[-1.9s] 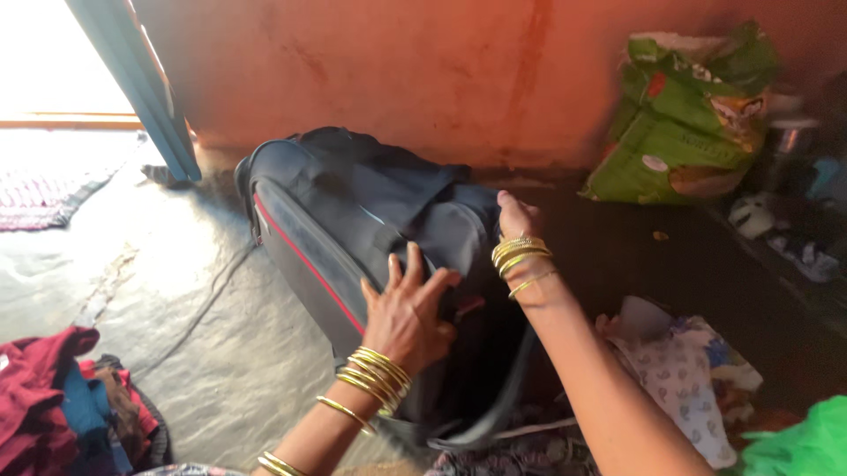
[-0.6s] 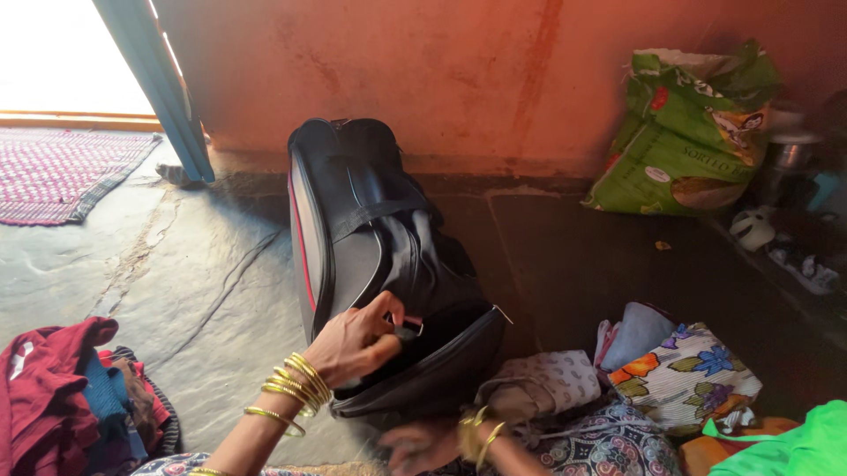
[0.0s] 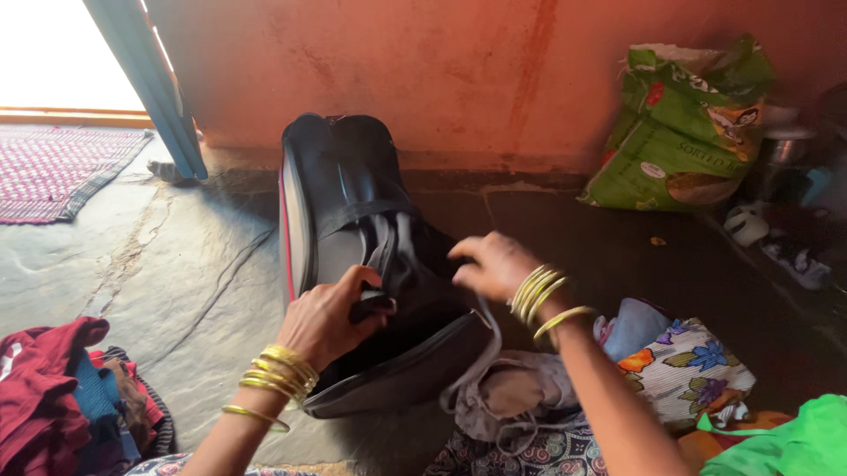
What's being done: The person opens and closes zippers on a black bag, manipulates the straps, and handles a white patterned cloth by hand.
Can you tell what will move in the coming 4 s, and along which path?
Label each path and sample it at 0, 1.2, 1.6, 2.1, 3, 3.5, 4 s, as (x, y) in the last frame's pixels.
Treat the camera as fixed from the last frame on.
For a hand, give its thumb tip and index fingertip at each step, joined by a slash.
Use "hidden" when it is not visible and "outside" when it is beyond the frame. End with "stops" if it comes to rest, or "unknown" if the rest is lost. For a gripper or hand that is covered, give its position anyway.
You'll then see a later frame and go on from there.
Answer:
left hand: (378, 319)/(366, 283) (393, 258)/(390, 255) (380, 291)/(387, 256) (365, 296)/(370, 247) (402, 283)/(372, 283) (367, 250)/(359, 264) (389, 268)/(365, 268)
right hand: (447, 278)/(443, 251) (387, 305)/(408, 281) (397, 294)/(413, 280) (394, 279)/(411, 265) (425, 311)/(429, 302) (398, 324)/(431, 303) (447, 296)/(467, 278)

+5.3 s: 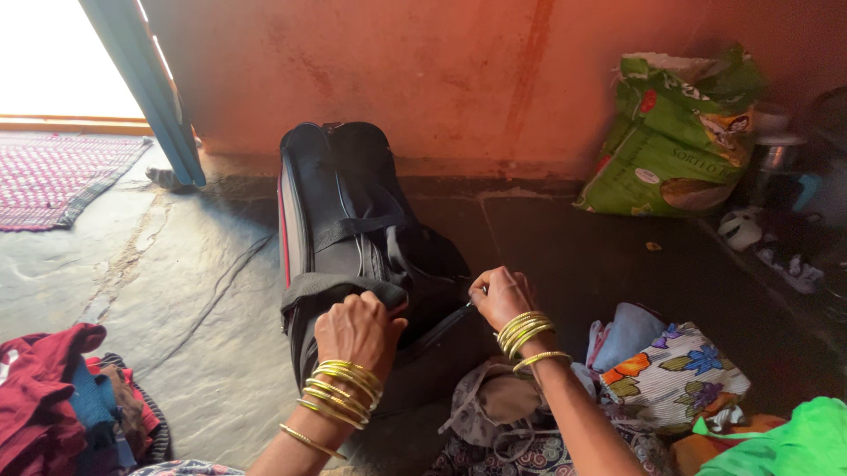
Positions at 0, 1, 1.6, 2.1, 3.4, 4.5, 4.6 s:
left hand: (407, 321)/(373, 319) (462, 288)/(451, 289) (462, 284)/(449, 290) (429, 300)/(410, 313) (417, 332)/(396, 345) (340, 329)/(327, 336) (343, 327)/(328, 336)
right hand: (473, 290)/(475, 291) (471, 291)/(468, 278) (460, 303)/(465, 296) (465, 306)/(483, 304) (397, 284)/(399, 273) (389, 345)/(383, 308) (367, 348)/(359, 320)

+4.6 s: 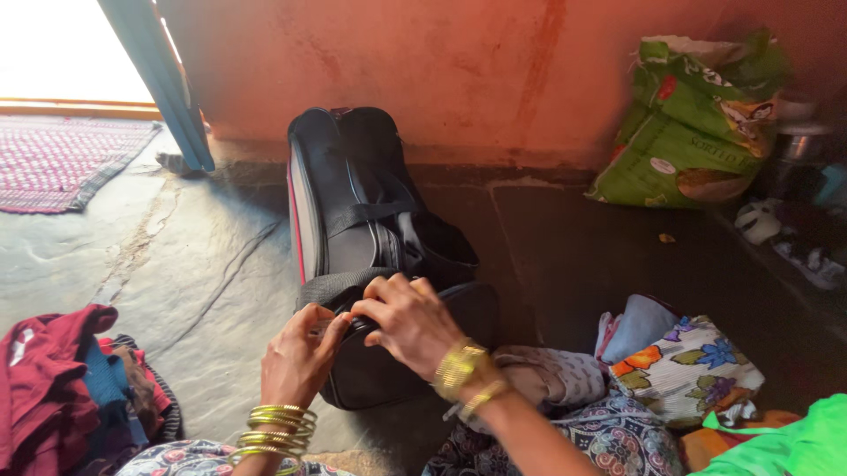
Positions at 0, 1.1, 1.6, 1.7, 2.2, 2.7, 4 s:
black duffel bag: (373, 254) (382, 260) (378, 255) (378, 254) (375, 249) (385, 241) (400, 301)
left hand: (346, 317)/(331, 325) (349, 293)/(335, 311) (333, 303)/(332, 318) (335, 311)/(330, 323) (364, 321)/(303, 316) (466, 328)/(401, 288) (208, 280)/(212, 280)
right hand: (370, 338)/(362, 309) (367, 307)/(367, 301) (358, 310)/(362, 305) (365, 307)/(372, 301) (330, 286)/(376, 229) (404, 216)/(406, 182) (341, 273)/(307, 254)

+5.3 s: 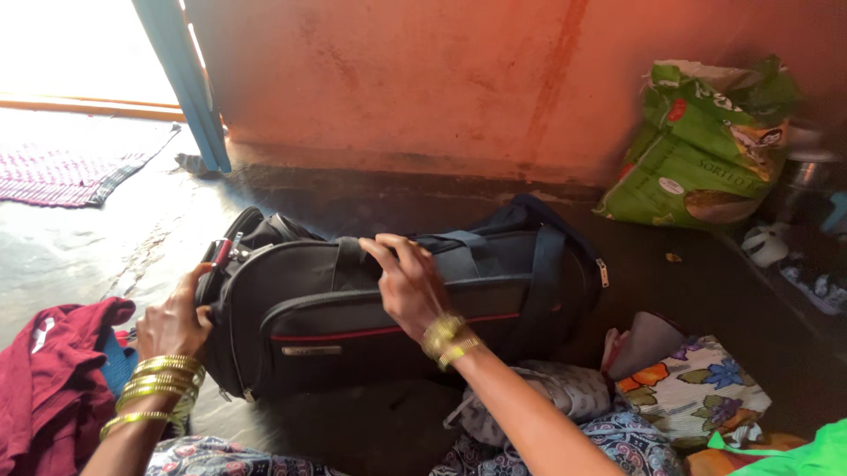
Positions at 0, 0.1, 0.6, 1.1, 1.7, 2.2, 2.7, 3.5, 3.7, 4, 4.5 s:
white paisley-patterned blouse: (536, 399) (536, 399) (548, 396) (441, 309) (449, 335) (444, 354) (445, 347) (453, 331) (426, 337) (412, 335) (406, 321)
left hand: (205, 308)/(203, 263) (209, 298)/(211, 259) (284, 217)/(299, 203) (411, 253)/(429, 245) (417, 297)/(430, 303) (437, 299)/(428, 307) (395, 336)/(403, 302) (388, 243)/(390, 219) (347, 236)/(356, 213) (327, 239)/(346, 221) (338, 250)/(351, 235)
right hand: (385, 280)/(373, 254) (397, 327)/(394, 316) (484, 389)/(480, 386) (488, 224)/(453, 215) (481, 259)/(465, 222) (477, 309)/(437, 236) (558, 280)/(523, 267) (486, 308)/(476, 288) (494, 339)/(492, 307) (519, 372)/(528, 330) (557, 286)/(545, 266)

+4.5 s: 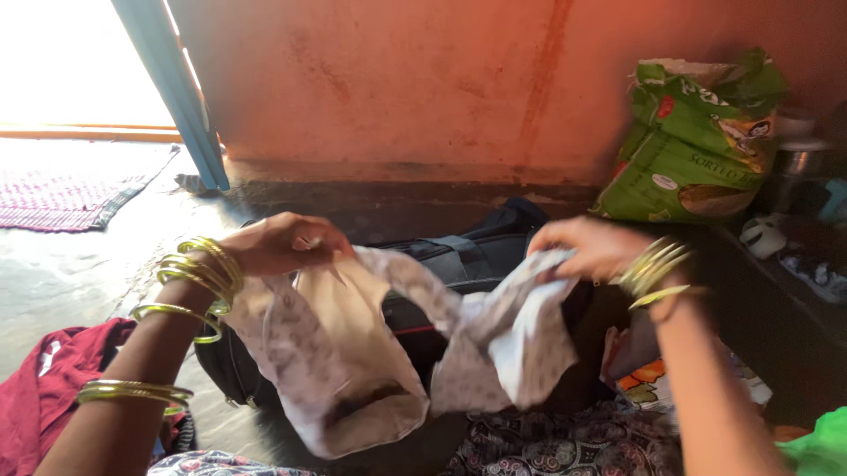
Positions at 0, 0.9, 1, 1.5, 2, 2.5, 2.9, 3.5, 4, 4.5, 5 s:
white paisley-patterned blouse: (390, 324) (431, 217) (432, 230) (438, 289) (424, 293) (431, 292) (476, 281) (475, 333) (406, 298) (410, 290) (431, 287)
left hand: (332, 261)/(345, 245) (319, 130)/(319, 119) (325, 156)/(333, 147) (347, 184)/(341, 168) (410, 360)/(377, 356) (364, 434)/(339, 403) (358, 428)/(344, 404) (462, 238)/(449, 248) (336, 195)/(348, 188) (350, 145)/(339, 90) (374, 176)/(396, 176)
right hand: (548, 286)/(537, 267) (579, 175)/(572, 114) (586, 177)/(578, 127) (567, 166)/(566, 166) (562, 198)/(553, 193) (547, 179)/(537, 177) (553, 143)/(545, 130) (483, 193)/(459, 176) (527, 154)/(509, 137) (517, 126)/(512, 98) (503, 215)/(459, 190)

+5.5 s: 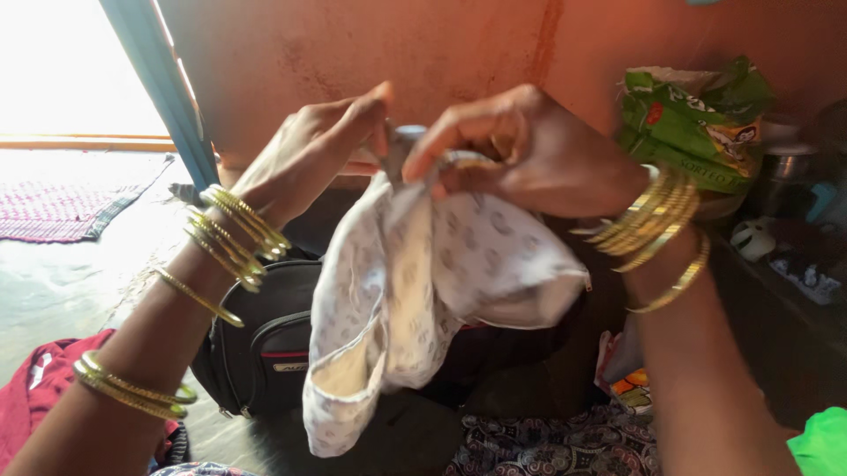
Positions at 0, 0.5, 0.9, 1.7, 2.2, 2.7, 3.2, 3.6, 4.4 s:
white paisley-patterned blouse: (417, 271) (410, 270) (403, 277) (378, 271) (376, 266) (378, 263) (356, 284) (408, 276) (360, 299)
left hand: (374, 107)/(388, 153) (416, 179)/(414, 137) (406, 176)/(394, 158) (360, 146)/(334, 149) (355, 157)/(321, 175) (337, 156)/(330, 139) (347, 152)/(349, 114) (371, 199)/(376, 125) (298, 143)/(302, 145)
right hand: (435, 197)/(413, 172) (442, 185)/(435, 142) (491, 169)/(475, 152) (461, 169)/(456, 130) (450, 169)/(466, 118) (488, 153)/(468, 141) (417, 215)/(409, 175) (443, 163)/(424, 124) (383, 236)/(386, 215)

